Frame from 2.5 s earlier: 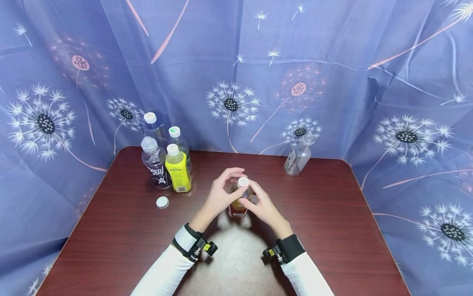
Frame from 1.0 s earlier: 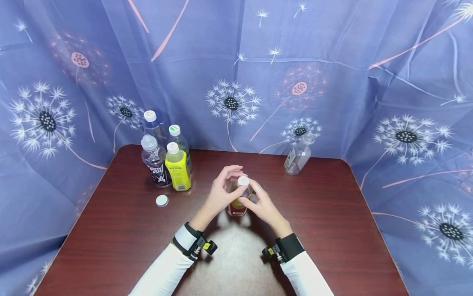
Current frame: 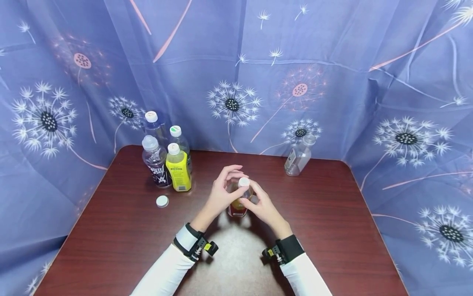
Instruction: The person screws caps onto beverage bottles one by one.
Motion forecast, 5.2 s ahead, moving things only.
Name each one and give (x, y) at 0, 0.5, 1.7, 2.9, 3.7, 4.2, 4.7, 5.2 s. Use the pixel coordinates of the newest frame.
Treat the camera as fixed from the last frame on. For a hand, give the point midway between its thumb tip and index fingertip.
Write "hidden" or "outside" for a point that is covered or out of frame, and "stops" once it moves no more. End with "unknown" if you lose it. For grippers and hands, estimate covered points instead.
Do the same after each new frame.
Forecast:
amber tea bottle with red label: (239, 201) (239, 200) (239, 201) (239, 201) (239, 201) (239, 201) (239, 198) (219, 177)
small white bottle cap: (244, 182) (243, 182) (243, 182) (244, 181) (244, 182) (244, 183) (242, 181) (219, 161)
left hand: (247, 178) (247, 179) (247, 179) (244, 183) (248, 182) (248, 183) (246, 187) (223, 167)
right hand: (244, 189) (244, 190) (243, 189) (244, 189) (244, 190) (245, 190) (250, 192) (257, 196)

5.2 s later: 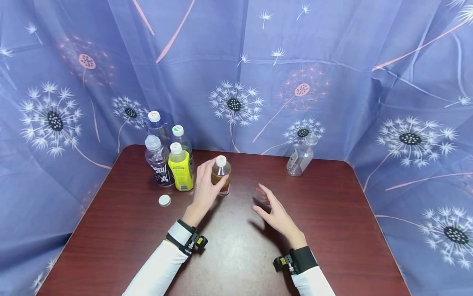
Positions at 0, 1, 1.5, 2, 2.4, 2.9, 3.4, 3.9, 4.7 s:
amber tea bottle with red label: (221, 177) (203, 165) stops
small white bottle cap: (221, 160) (201, 147) stops
left hand: (225, 167) (206, 153) (209, 156) (215, 164) (231, 185) (240, 200) stops
right hand: (259, 196) (259, 197) (260, 196) (260, 199) (259, 200) (265, 202) (315, 162) (312, 146) (307, 155)

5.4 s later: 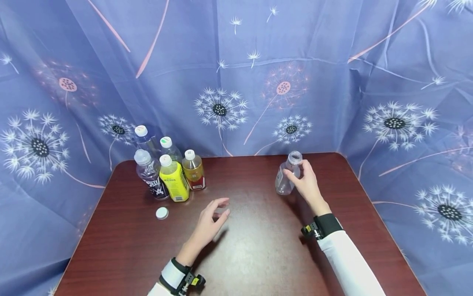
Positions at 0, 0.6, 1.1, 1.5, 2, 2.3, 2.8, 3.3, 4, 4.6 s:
clear empty plastic bottle: (288, 175) (276, 190) (258, 196) (243, 196) (238, 196) (238, 197) stops
wide white bottle cap: (162, 213) (162, 213) (162, 213) (162, 213) (162, 213) (162, 213) (162, 213) (162, 213) (182, 204) (232, 176)
left hand: (232, 205) (231, 207) (231, 206) (228, 206) (224, 205) (219, 204) (190, 204) (171, 208) (186, 201) (237, 177)
right hand: (292, 168) (279, 183) (259, 190) (244, 189) (240, 187) (240, 187) (240, 187) stops

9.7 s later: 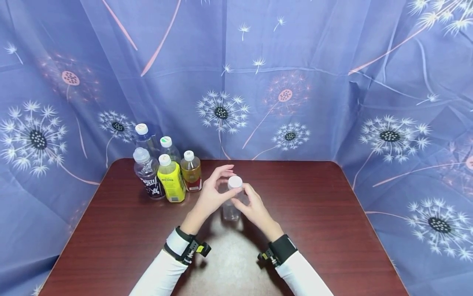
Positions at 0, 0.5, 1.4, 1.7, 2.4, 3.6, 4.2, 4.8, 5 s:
clear empty plastic bottle: (232, 201) (232, 202) (232, 201) (232, 201) (232, 201) (214, 203) (175, 208) (152, 206) (150, 202)
wide white bottle cap: (235, 182) (235, 182) (235, 182) (235, 181) (235, 182) (214, 184) (170, 189) (144, 188) (141, 184)
left hand: (239, 178) (238, 179) (237, 179) (237, 180) (230, 190) (217, 201) (177, 205) (153, 204) (150, 201)
right hand: (236, 194) (236, 194) (236, 195) (236, 195) (237, 194) (249, 191) (252, 191) (254, 193) (255, 194)

